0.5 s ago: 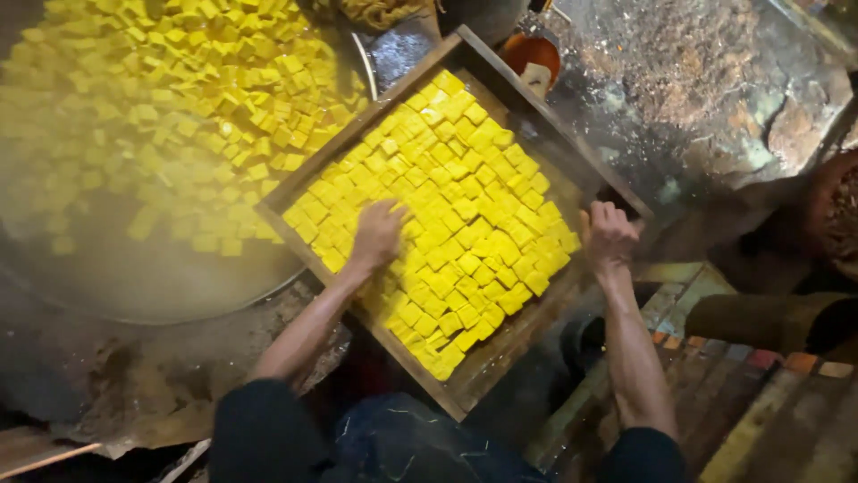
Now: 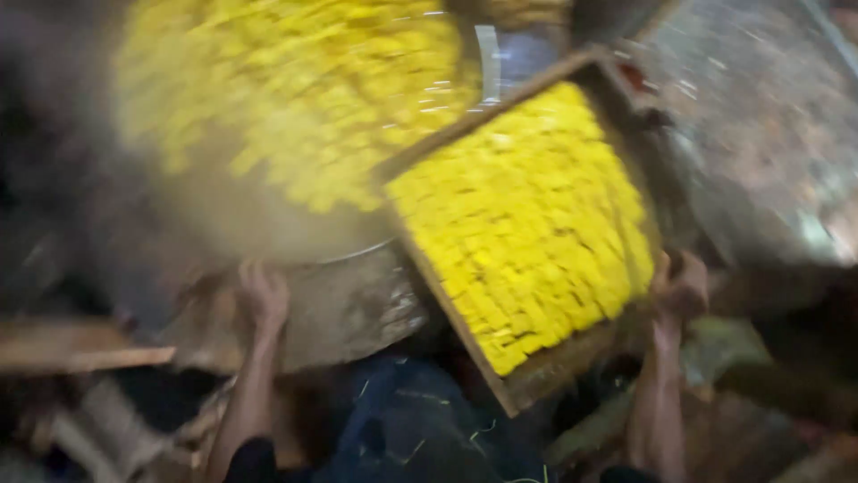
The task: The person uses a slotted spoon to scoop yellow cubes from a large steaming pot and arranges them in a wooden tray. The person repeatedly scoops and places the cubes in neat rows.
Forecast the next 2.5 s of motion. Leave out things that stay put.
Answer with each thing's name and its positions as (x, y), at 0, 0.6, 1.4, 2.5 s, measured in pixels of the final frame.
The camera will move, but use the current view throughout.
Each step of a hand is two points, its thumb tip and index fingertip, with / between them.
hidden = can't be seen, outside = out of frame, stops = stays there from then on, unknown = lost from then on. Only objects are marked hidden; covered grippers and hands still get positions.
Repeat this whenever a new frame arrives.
dark slotted spoon: (653, 199) (304, 194) (240, 148) (362, 118)
small bunch of yellow cubes: hidden hidden (219, 133) (349, 94)
left hand: (276, 271)/(260, 253) (277, 310)/(214, 293) (273, 312)/(214, 296) (276, 305)/(211, 280)
right hand: (660, 258)/(671, 255) (345, 224)/(361, 226) (278, 178)/(292, 180) (411, 185)/(416, 184)

